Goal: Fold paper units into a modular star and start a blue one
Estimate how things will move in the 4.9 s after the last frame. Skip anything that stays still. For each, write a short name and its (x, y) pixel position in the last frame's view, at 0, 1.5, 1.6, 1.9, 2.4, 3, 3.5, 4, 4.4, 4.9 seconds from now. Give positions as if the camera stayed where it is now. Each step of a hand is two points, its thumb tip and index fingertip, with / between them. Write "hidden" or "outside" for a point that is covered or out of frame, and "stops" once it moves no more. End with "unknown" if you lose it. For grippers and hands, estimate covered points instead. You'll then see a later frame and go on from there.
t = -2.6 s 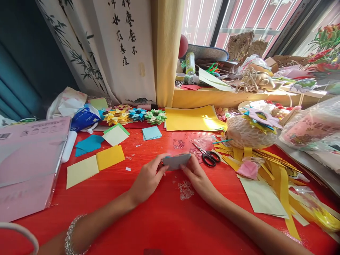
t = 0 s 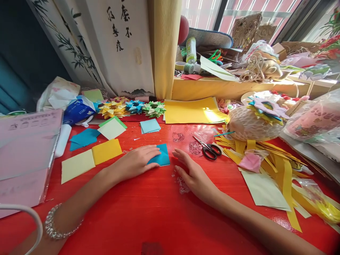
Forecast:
blue paper sheet: hidden hidden hidden (159, 154) (175, 162) (171, 165) (173, 162) stops
left hand: (158, 165)/(162, 153) (159, 164)/(167, 147) (158, 166)/(164, 152) (157, 165)/(161, 159) (161, 177)/(172, 170) (168, 163)/(171, 162) (170, 164)/(170, 157) (171, 165)/(171, 158) stops
right hand: (177, 167)/(173, 151) (177, 168)/(171, 157) (177, 168)/(171, 157) (177, 168)/(171, 158) (182, 157)/(173, 154) (176, 167)/(170, 159) (179, 161)/(174, 160) (180, 160)/(176, 162) (180, 160)/(175, 162) (180, 160)/(178, 164)

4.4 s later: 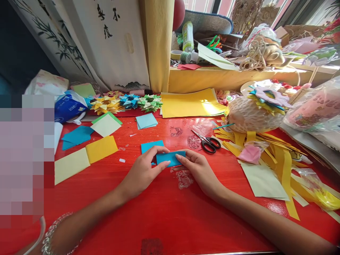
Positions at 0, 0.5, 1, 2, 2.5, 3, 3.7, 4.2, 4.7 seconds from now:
blue paper sheet: (171, 159) (171, 159) (171, 160) (172, 178) (176, 190) (171, 186) (159, 166) (146, 140) (146, 135)
left hand: (169, 161)/(169, 154) (169, 161)/(170, 155) (168, 161)/(169, 154) (170, 161)/(168, 165) (173, 167)/(168, 175) (168, 164)/(161, 173) (158, 149)/(154, 157) (139, 130)/(140, 133) (141, 136)/(141, 129)
right hand: (178, 155)/(173, 157) (178, 155)/(176, 160) (177, 156)/(174, 159) (174, 162)/(175, 169) (171, 172)/(175, 180) (169, 173)/(173, 183) (172, 169)/(173, 178) (182, 151)/(179, 156) (178, 155)/(175, 162)

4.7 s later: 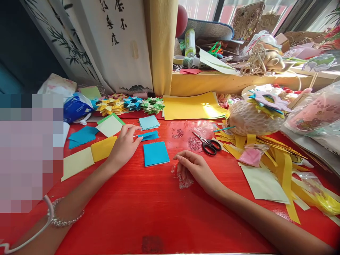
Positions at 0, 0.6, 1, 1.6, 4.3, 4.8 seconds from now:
blue paper sheet: hidden (159, 151) (174, 165) (172, 169) (169, 173) (170, 164)
left hand: (144, 137)/(144, 130) (155, 159)/(157, 154) (165, 180)/(169, 174) (145, 141)/(152, 138) (171, 190)/(170, 187) (170, 173)/(171, 172)
right hand: (179, 156)/(176, 162) (178, 157)/(175, 164) (177, 157)/(175, 164) (177, 159)/(175, 164) (176, 164)/(185, 189) (177, 161)/(173, 165)

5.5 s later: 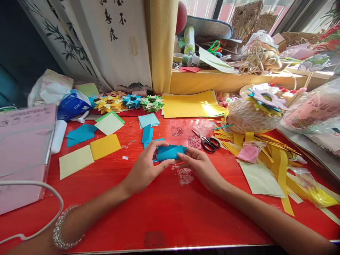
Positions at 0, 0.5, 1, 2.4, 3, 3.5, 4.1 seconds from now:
blue paper sheet: (171, 153) (172, 155) (172, 155) (171, 157) (168, 160) (169, 174) (178, 183)
left hand: (173, 159)/(168, 147) (172, 157)/(169, 148) (170, 156)/(168, 149) (169, 157)/(168, 150) (169, 156)/(166, 158) (172, 160)/(168, 164) (175, 162)/(172, 166)
right hand: (179, 155)/(176, 155) (179, 154)/(175, 156) (179, 155)/(174, 156) (178, 156)/(176, 159) (175, 159)/(177, 163) (174, 162)/(176, 168) (176, 163)/(181, 172)

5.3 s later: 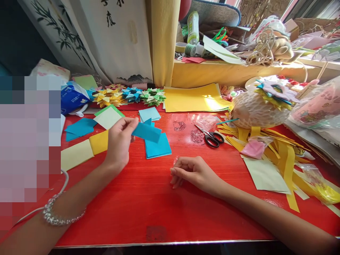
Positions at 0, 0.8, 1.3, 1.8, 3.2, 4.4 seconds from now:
stack of blue paper squares: (158, 146) (158, 146) (167, 157) hidden (162, 147) (162, 147)
blue paper sheet: hidden (160, 144) (164, 147) (174, 152) stops
left hand: (141, 123)/(141, 126) (165, 155)/(165, 145) (164, 157)/(168, 153) (173, 163)/(174, 163) (175, 155)/(174, 146) (174, 158)/(175, 149)
right hand: (175, 168)/(175, 176) (173, 166)/(174, 173) (184, 148)/(181, 157) (179, 155)/(173, 152) (180, 151)/(177, 152) (181, 151)/(179, 156)

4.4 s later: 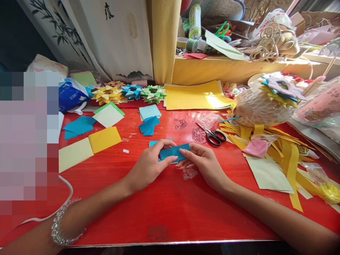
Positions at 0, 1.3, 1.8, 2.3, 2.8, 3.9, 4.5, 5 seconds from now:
blue paper sheet: (175, 152) (172, 169) (173, 167) (170, 175) (141, 132) (166, 130) stops
left hand: (176, 157)/(176, 147) (174, 150)/(171, 160) (174, 150)/(172, 157) (177, 156)/(173, 161) (139, 118)/(140, 119) (155, 138)/(142, 151) (146, 124)/(141, 141) unknown
right hand: (183, 150)/(181, 154) (182, 151)/(180, 159) (180, 153)/(183, 161) (176, 164)/(177, 172) (172, 178)/(178, 188) (168, 171)/(173, 181) (175, 163)/(171, 163) (112, 178)/(123, 179)

